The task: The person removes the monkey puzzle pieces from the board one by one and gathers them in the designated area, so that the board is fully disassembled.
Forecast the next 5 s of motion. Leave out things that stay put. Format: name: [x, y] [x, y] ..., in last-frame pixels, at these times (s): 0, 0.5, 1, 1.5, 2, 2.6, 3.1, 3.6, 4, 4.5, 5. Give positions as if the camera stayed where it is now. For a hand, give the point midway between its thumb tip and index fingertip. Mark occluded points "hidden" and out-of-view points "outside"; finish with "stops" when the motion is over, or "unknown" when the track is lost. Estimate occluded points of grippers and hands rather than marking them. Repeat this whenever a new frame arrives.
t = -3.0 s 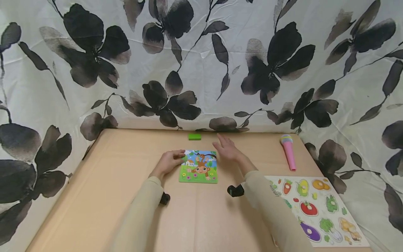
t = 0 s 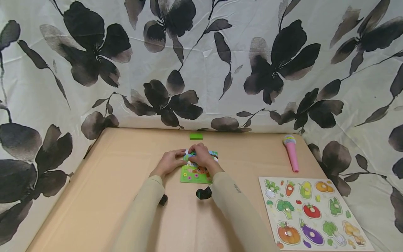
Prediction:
blue puzzle piece with green leaves: [188, 156] [189, 155] [194, 153] [195, 153] [207, 147] [225, 149] stops
right hand: [187, 156] [186, 155] [192, 153] [192, 152] [205, 147] [226, 148] [225, 146] [225, 146] [225, 146] [225, 145] [212, 145]

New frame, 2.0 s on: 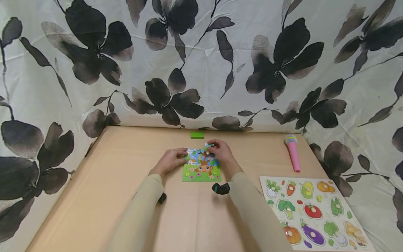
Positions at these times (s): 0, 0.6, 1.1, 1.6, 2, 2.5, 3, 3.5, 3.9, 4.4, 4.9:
blue puzzle piece with green leaves: [208, 146] [226, 148] stops
right hand: [206, 146] [228, 147] [226, 145] [226, 145] [226, 146] [226, 144] [213, 144] [202, 153] [196, 155] stops

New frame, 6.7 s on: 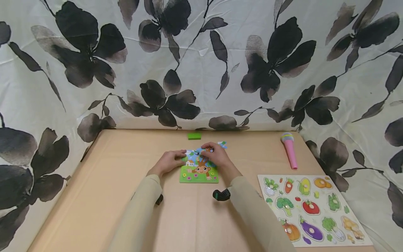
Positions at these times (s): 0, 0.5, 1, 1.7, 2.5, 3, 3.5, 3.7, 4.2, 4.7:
blue puzzle piece with monkey tail: [205, 150] [230, 143] [238, 146] stops
right hand: [200, 150] [225, 143] [235, 146] [235, 146] [234, 145] [216, 146] [204, 158] stops

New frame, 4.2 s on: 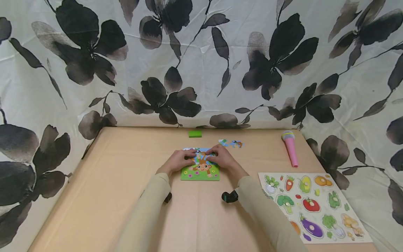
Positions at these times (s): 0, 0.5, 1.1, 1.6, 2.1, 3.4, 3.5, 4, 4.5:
blue puzzle piece with dark branch: [212, 154] [212, 154] [210, 154] [211, 155] [211, 154] [255, 146] [255, 146] [252, 144] [251, 143]
right hand: [205, 157] [205, 158] [204, 158] [205, 159] [205, 158] [253, 145] [254, 145] [252, 144] [250, 146]

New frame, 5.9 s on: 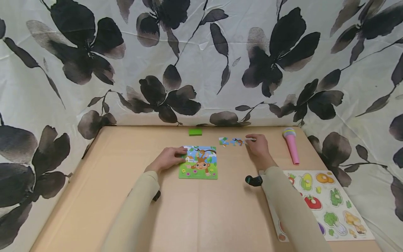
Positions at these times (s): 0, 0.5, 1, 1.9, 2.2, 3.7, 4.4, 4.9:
puzzle piece with white house: [190, 161] [190, 161] [190, 161] [189, 161] [189, 160] [187, 159] [202, 153] [219, 150]
right hand: [246, 139] [206, 148] [190, 155] [189, 160] [189, 160] [189, 159] [201, 154] [219, 151]

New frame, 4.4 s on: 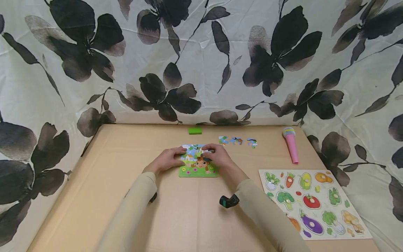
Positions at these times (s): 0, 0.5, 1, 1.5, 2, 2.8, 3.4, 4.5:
puzzle piece with white house: [201, 152] [219, 149] [227, 150] stops
right hand: [201, 152] [219, 150] [227, 150] [226, 150] [225, 150] [209, 151] [199, 153] [195, 159]

